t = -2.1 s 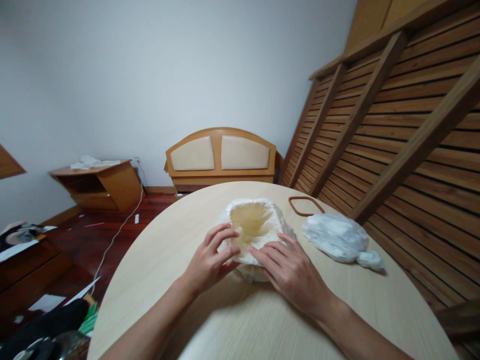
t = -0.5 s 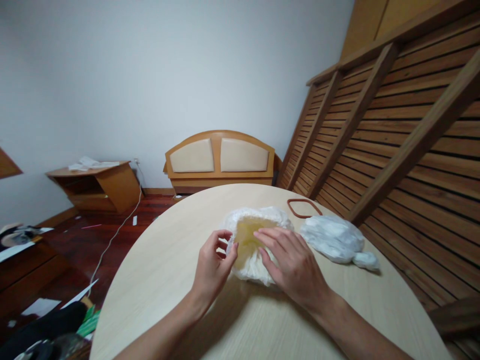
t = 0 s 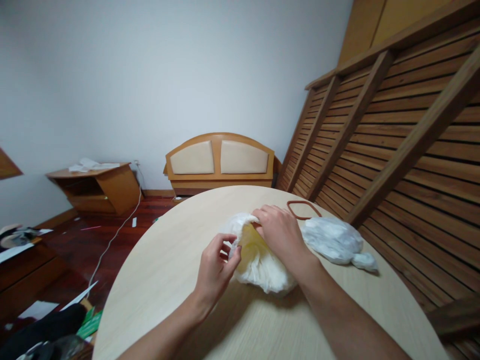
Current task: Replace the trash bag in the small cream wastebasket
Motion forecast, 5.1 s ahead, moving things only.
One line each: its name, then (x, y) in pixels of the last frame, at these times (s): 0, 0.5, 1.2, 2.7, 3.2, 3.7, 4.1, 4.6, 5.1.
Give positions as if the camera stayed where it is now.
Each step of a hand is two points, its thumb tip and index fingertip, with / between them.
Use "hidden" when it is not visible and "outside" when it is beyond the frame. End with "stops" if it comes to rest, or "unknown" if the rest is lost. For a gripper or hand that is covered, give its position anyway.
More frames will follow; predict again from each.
small cream wastebasket: (257, 250) (254, 254) (251, 242) (255, 255) (252, 256) (248, 263) (248, 263) (252, 260) (253, 257)
white plastic trash bag liner: (261, 257) (260, 261) (260, 242) (263, 272) (262, 273) (256, 282) (254, 284) (257, 280) (257, 274)
left hand: (239, 247)/(236, 242) (235, 246)/(233, 240) (232, 237)/(226, 234) (245, 257)/(234, 224) (230, 257)/(227, 220) (226, 266)/(228, 217) (235, 272)/(233, 228) (244, 271)/(233, 222) (242, 264)/(226, 216)
right hand: (257, 222)/(254, 222) (251, 225)/(246, 221) (242, 249)/(227, 245) (262, 218)/(263, 218) (254, 213)/(247, 214) (248, 227)/(245, 206) (254, 280)/(266, 210) (260, 277)/(273, 221) (261, 277)/(280, 221)

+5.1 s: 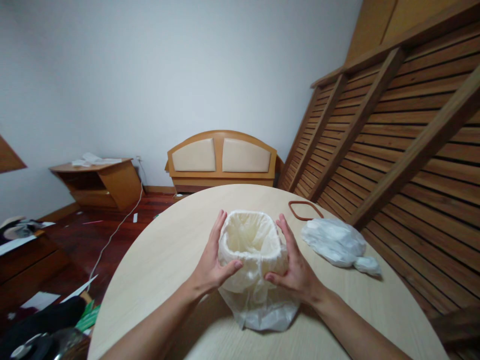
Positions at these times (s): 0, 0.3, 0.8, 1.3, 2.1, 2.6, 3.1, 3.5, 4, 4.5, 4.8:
small cream wastebasket: (253, 257) (252, 257) (253, 256) (254, 259) (265, 267) (268, 268) (268, 266) (266, 261) (263, 256) (263, 253) (262, 251)
white plastic trash bag liner: (257, 275) (255, 275) (257, 273) (260, 274) (271, 281) (274, 280) (275, 278) (273, 275) (270, 272) (270, 269) (269, 268)
brown wastebasket rim ring: (305, 210) (305, 210) (305, 210) (305, 210) (305, 210) (305, 210) (305, 210) (305, 210) (307, 211) (298, 216) (295, 212)
left hand: (242, 264)/(226, 214) (246, 259)/(249, 236) (249, 260)/(256, 255) (251, 260)/(255, 261) (259, 281)/(267, 283) (260, 280)/(268, 282) (257, 276)/(268, 279) (249, 271)/(267, 270) (243, 269)/(259, 266) (245, 264)/(261, 259) (243, 262)/(259, 248)
right hand: (261, 278)/(281, 221) (264, 265)/(267, 242) (263, 261)/(259, 251) (278, 250)/(266, 243) (248, 216)/(238, 210) (265, 210)/(256, 208) (277, 201)/(272, 206) (294, 219)/(291, 217) (295, 225)/(295, 217) (291, 224)/(287, 223) (290, 216)/(285, 215)

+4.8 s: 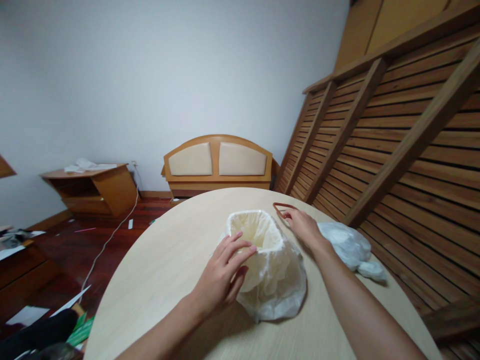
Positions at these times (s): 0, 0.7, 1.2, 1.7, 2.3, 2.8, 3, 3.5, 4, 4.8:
brown wastebasket rim ring: (289, 214) hidden (235, 226) hidden hidden (257, 231) (256, 232) (260, 230) stops
left hand: (240, 265)/(256, 251) (223, 243)/(226, 224) (212, 235)/(215, 224) (231, 264)/(232, 254) (230, 255)/(234, 235) (232, 252)/(227, 220) (231, 250)/(222, 217) (231, 252)/(228, 221) (228, 249)/(230, 222) (228, 248)/(234, 224)
right hand: (286, 218)/(282, 217) (273, 215)/(258, 209) (263, 249)/(242, 253) (262, 233)/(255, 233) (268, 213)/(265, 212) (265, 211)/(264, 211) (263, 215)/(262, 213) (268, 215)/(265, 213) stops

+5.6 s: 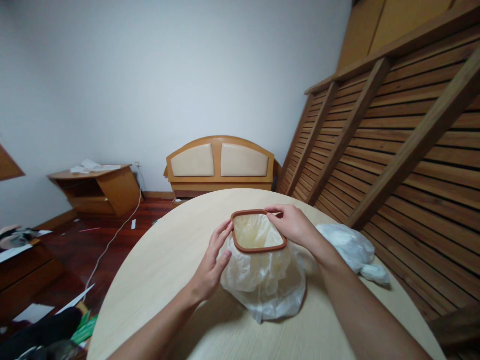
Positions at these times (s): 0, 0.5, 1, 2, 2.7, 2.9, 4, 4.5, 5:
small cream wastebasket: (259, 255) (258, 255) (257, 255) (255, 255) (249, 261) stops
white plastic trash bag liner: (263, 273) (262, 273) (262, 273) (261, 273) (255, 279) stops
brown wastebasket rim ring: (259, 231) (258, 231) (257, 230) (254, 231) (247, 238) stops
left hand: (230, 251)/(234, 225) (229, 251)/(232, 225) (230, 252)/(231, 224) (223, 242)/(228, 224) (217, 233)/(223, 220) (215, 233)/(224, 221) (219, 238)/(226, 221) (222, 245)/(227, 222) (228, 252)/(229, 224)
right hand: (267, 213)/(263, 210) (261, 254)/(255, 208) (259, 253)/(253, 209) (253, 255)/(248, 211) (248, 267)/(242, 214) (247, 268)/(243, 214) (258, 271)/(248, 213) (259, 271)/(247, 213) (259, 275)/(245, 213)

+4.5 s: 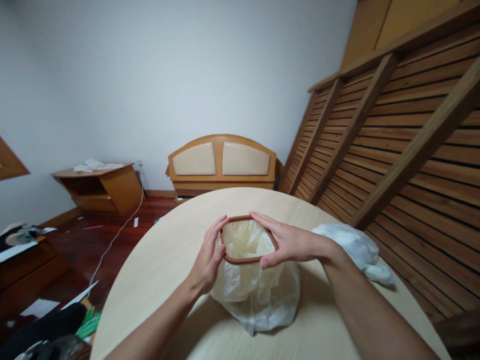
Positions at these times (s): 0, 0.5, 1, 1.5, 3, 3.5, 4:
small cream wastebasket: (250, 261) (249, 261) (249, 262) (248, 261) (247, 248) stops
white plastic trash bag liner: (256, 280) (255, 280) (255, 281) (253, 279) (250, 260) (250, 254) (250, 254)
brown wastebasket rim ring: (249, 239) (249, 240) (248, 240) (247, 238) (246, 221) stops
left hand: (223, 244)/(228, 221) (229, 251)/(230, 223) (235, 258)/(232, 223) (231, 256)/(231, 225) (242, 256)/(218, 222) (247, 266)/(220, 226) (243, 258)/(215, 220)
right hand: (260, 270)/(249, 212) (261, 274)/(247, 212) (253, 272)/(247, 213) (249, 271)/(246, 209) (253, 258)/(274, 221) unknown

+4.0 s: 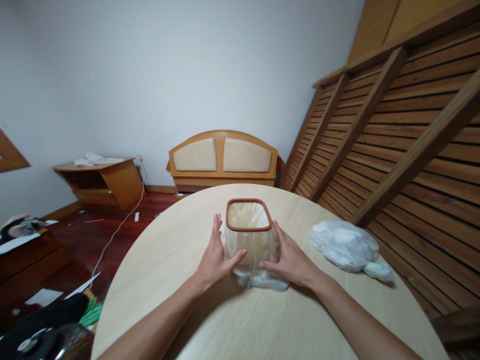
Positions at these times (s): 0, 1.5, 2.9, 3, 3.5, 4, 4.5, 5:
small cream wastebasket: (249, 240) (256, 242) (259, 239) stops
white plastic trash bag liner: (251, 249) (245, 230) (254, 227) (254, 226) (252, 222) (256, 225) stops
brown wastebasket rim ring: (248, 215) (261, 245) (262, 244) (263, 243) (267, 243) (264, 240) (258, 240) (258, 240)
left hand: (243, 252)/(217, 215) (249, 270)/(252, 274) (237, 253)/(243, 252) (239, 256)/(244, 255) (246, 264)/(246, 261) (241, 259)/(245, 258) (242, 265)/(248, 259) (246, 266)/(245, 262)
right hand: (259, 265)/(270, 220) (257, 268)/(250, 259) (266, 255)/(262, 249) (263, 261)/(258, 245) (252, 271)/(245, 269) (257, 262)/(248, 256) (255, 262)/(251, 264) (255, 262)/(251, 262)

